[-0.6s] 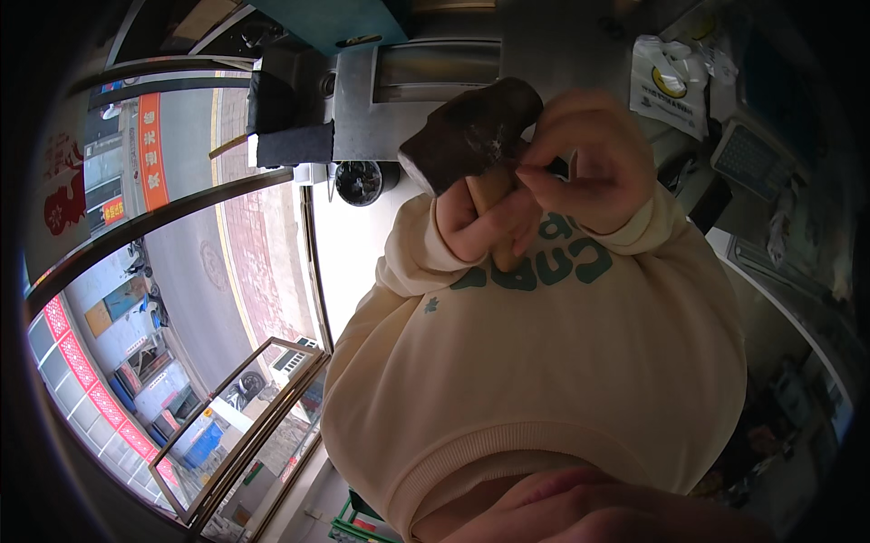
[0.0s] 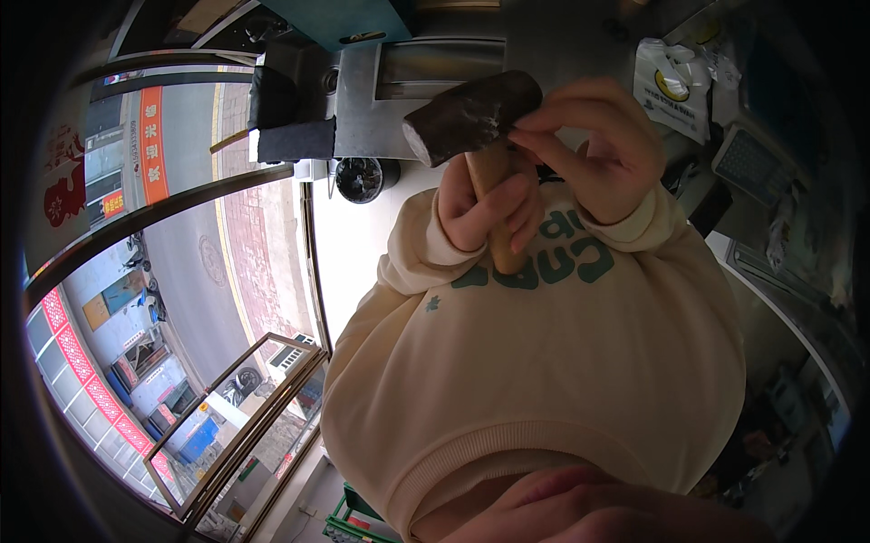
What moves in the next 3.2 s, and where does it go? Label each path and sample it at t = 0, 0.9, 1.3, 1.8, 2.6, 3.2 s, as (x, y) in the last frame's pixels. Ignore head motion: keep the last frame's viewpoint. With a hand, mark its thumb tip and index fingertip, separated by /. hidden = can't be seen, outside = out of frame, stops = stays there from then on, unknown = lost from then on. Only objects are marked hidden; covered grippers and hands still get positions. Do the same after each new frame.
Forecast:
small sledgehammer with wooden handle: (477, 129) (479, 153) (478, 159) (478, 164) (478, 158) (480, 151)
left hand: (512, 178)/(539, 141) (518, 186)/(527, 171) (517, 192)/(524, 178) (517, 202)/(525, 174) (514, 194)/(521, 168) (514, 188)/(522, 160)
right hand: (518, 140)/(526, 119) (529, 158)/(528, 144) (528, 161)/(527, 147) (520, 165)/(521, 145) (521, 158)/(523, 144) (522, 152)/(523, 133)

